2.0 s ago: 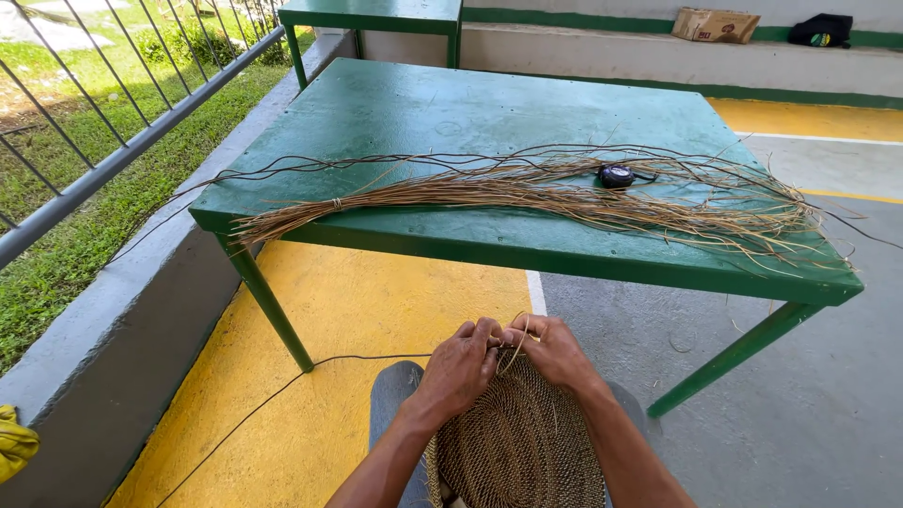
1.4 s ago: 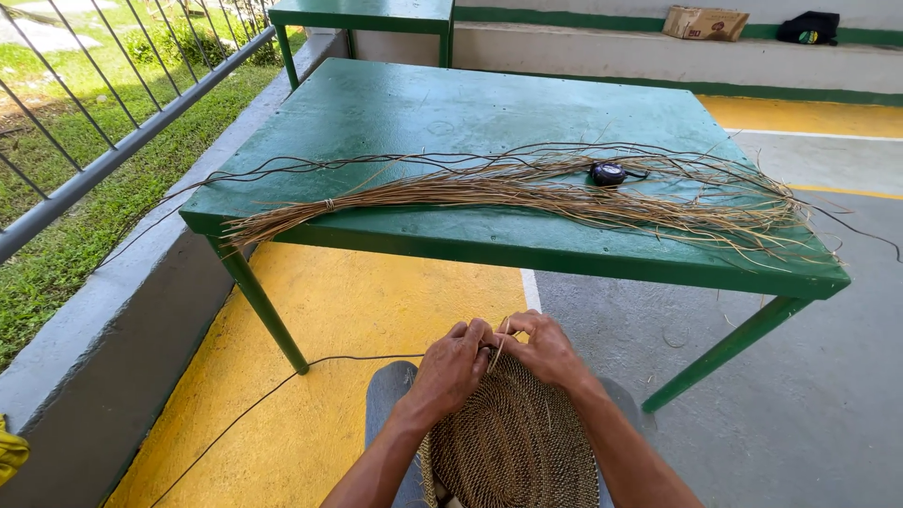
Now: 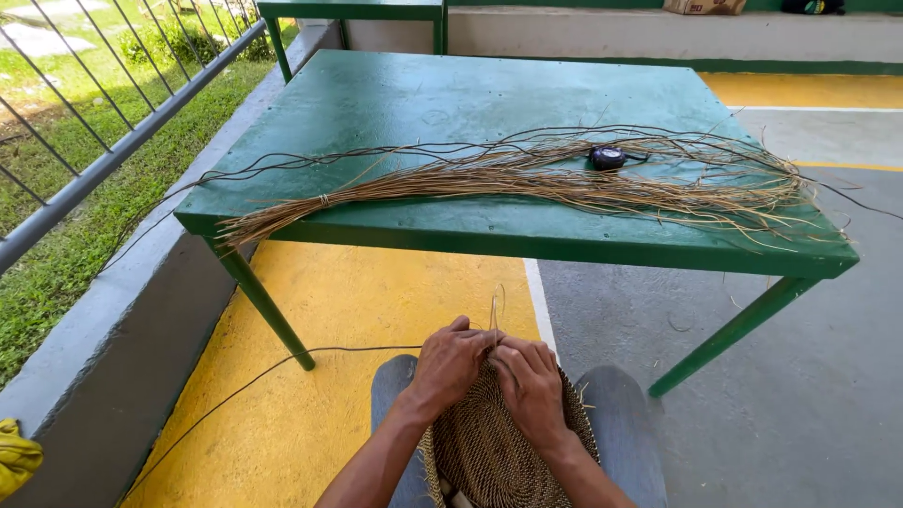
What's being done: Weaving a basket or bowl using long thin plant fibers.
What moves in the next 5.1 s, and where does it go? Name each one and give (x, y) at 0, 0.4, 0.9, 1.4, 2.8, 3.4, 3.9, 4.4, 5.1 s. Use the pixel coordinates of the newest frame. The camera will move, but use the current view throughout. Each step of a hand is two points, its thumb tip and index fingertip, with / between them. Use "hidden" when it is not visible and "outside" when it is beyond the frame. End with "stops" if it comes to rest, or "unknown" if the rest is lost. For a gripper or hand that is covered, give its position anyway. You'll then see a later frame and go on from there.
oval woven basket: (499, 437) (499, 429) (500, 416) (515, 427) (526, 434) (518, 429) (521, 432) (526, 432) (515, 432)
thin pale weaving fiber strand: (495, 319) (491, 330) (483, 360) (524, 365) (567, 383) (518, 361) (554, 360) (547, 299) (510, 286)
left hand: (484, 344)/(497, 333) (484, 351)/(496, 333) (477, 340)/(485, 327) (494, 340)/(505, 312) (523, 353)/(491, 337) (498, 338)/(497, 336) (507, 344)/(510, 333) (498, 348)/(506, 335) (498, 345)/(517, 327)
right hand: (497, 361)/(497, 348) (483, 384)/(481, 367) (490, 412)/(480, 419) (537, 330)/(531, 321) (540, 352)/(542, 343) (531, 342)/(528, 345) (525, 358)/(535, 331) (529, 328)/(532, 324) (521, 349)/(527, 340)

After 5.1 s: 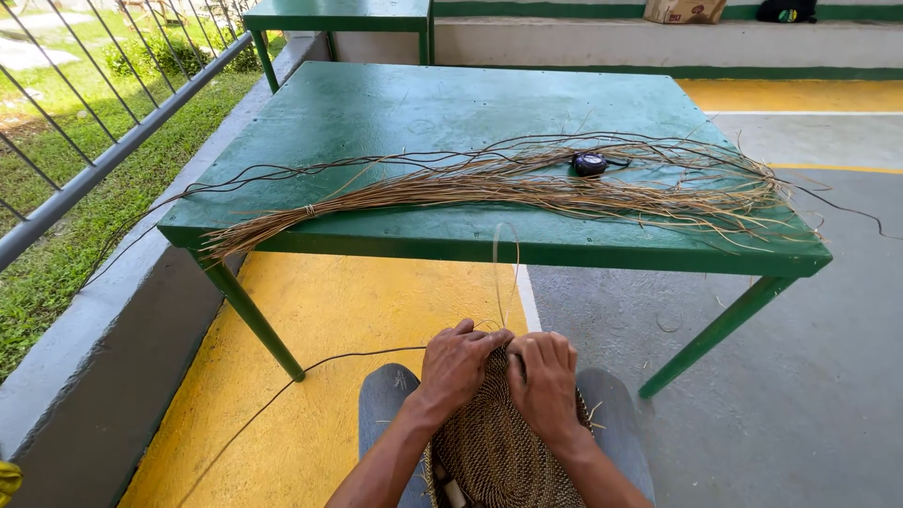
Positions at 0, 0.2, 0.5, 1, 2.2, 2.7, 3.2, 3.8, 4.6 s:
thin pale weaving fiber strand: (498, 289) (490, 286) (493, 292) (494, 294) (523, 336) (530, 345) (519, 329) (497, 348) (498, 352)
left hand: (487, 348)/(506, 330) (486, 351)/(504, 329) (488, 350)/(506, 329) (488, 354)/(505, 329) (489, 344)/(496, 326) (490, 343)/(492, 332) (491, 343)/(490, 333) (490, 345)/(489, 337) (490, 350)/(482, 350)
right hand: (510, 351)/(515, 342) (503, 346)/(510, 336) (507, 370)/(511, 363) (504, 362)/(507, 351) (511, 309)/(507, 306) (505, 320)/(508, 314) (501, 325)/(504, 326) (531, 343)/(535, 327) (493, 396)/(483, 384)

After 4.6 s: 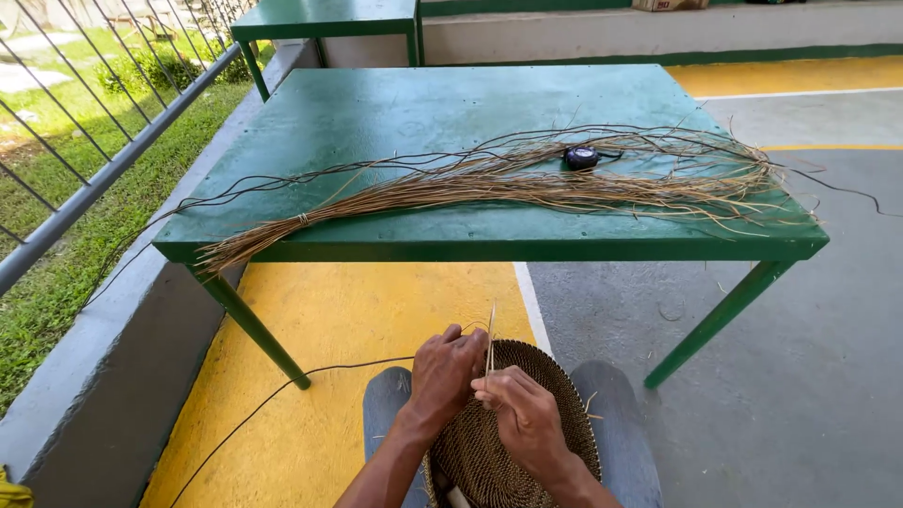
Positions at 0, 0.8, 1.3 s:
thin pale weaving fiber strand: (490, 350) (482, 320) (489, 287)
left hand: (483, 348)/(475, 348) (473, 348)/(474, 343) (478, 349)/(493, 333)
right hand: (487, 393)/(476, 382) (490, 370)/(492, 356) (488, 321)/(493, 323)

